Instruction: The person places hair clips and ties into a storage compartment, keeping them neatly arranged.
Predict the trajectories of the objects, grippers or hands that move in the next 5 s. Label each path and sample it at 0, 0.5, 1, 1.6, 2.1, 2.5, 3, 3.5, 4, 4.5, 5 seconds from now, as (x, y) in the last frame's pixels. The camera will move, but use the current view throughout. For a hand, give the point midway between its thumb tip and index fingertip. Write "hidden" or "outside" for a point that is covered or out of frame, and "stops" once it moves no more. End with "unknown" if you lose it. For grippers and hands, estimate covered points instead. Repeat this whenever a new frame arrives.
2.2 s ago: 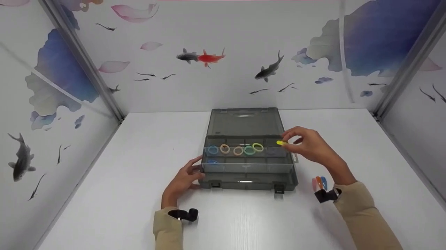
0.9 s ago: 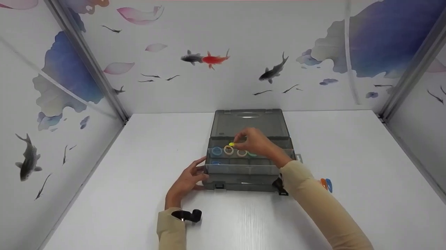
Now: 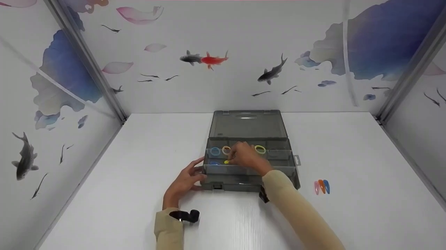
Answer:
light blue hair clip: (327, 186) (327, 186) (327, 186) (327, 186) (327, 186) (327, 186) (327, 186) (328, 182) (329, 180) (326, 179) (321, 176)
right hand: (232, 163) (231, 163) (237, 152) (274, 157) (302, 165) (318, 170) (330, 184) (332, 184) (332, 182) (331, 181) (326, 179)

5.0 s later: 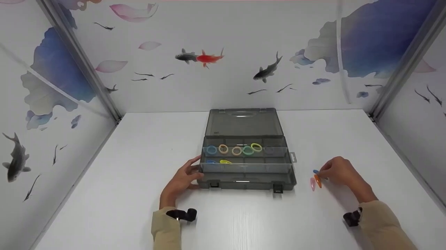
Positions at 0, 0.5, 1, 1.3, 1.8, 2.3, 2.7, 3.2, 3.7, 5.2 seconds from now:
light blue hair clip: (316, 172) (304, 155) (278, 142) (260, 143) (241, 150) (236, 157) (237, 158) (237, 161) (241, 167) (241, 167)
right hand: (321, 175) (308, 159) (284, 146) (266, 146) (248, 152) (242, 159) (243, 160) (243, 162) (242, 155) (311, 167)

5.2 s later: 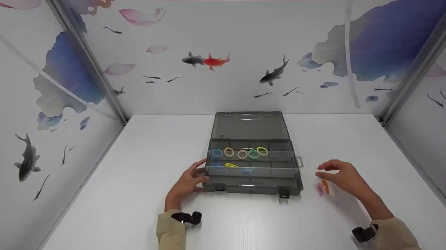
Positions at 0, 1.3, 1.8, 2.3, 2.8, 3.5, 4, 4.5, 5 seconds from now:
orange hair clip: (325, 186) (326, 181) (325, 180) (325, 177) (312, 162) (277, 156) (264, 160) (260, 164) (260, 165)
right hand: (318, 172) (331, 184) (331, 183) (331, 180) (316, 166) (284, 159) (270, 162) (265, 166) (265, 167)

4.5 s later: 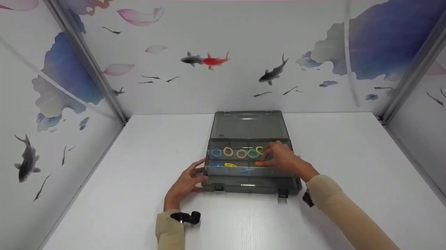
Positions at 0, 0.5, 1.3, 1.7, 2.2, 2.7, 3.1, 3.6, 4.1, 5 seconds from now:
pink hair clip: (318, 189) (318, 189) (318, 189) (318, 189) (318, 189) (318, 189) (318, 187) (316, 185) (316, 175) (279, 151)
right hand: (265, 165) (264, 166) (277, 166) (291, 173) (304, 178) (317, 182) (320, 186) (319, 187) (320, 178) (283, 154)

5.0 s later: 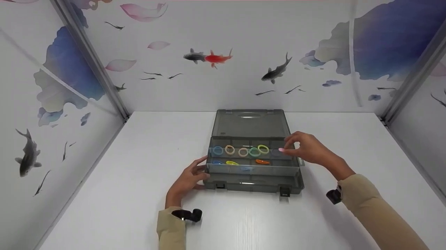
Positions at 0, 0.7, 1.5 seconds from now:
pink hair clip: (282, 150) (273, 157) (274, 163)
right hand: (285, 153) (277, 159) (278, 165)

